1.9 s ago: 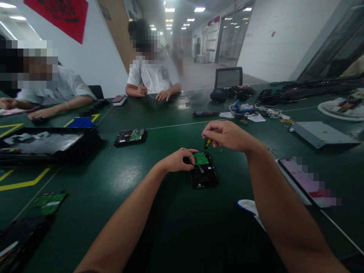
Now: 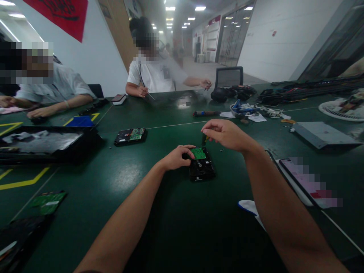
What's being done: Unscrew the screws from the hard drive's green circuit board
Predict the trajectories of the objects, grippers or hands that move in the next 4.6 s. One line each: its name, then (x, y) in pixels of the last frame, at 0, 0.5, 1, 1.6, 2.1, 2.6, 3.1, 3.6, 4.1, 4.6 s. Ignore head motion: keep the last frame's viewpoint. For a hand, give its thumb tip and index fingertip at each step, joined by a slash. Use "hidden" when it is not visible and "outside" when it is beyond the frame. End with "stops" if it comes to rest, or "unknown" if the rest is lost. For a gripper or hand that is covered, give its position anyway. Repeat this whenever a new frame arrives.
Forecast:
right hand: (203, 132)/(202, 133) (204, 131)/(201, 133) (203, 131)/(200, 133) (202, 132)/(200, 132) (203, 131)/(208, 129) (206, 132)/(212, 135) (200, 130)/(202, 132) stops

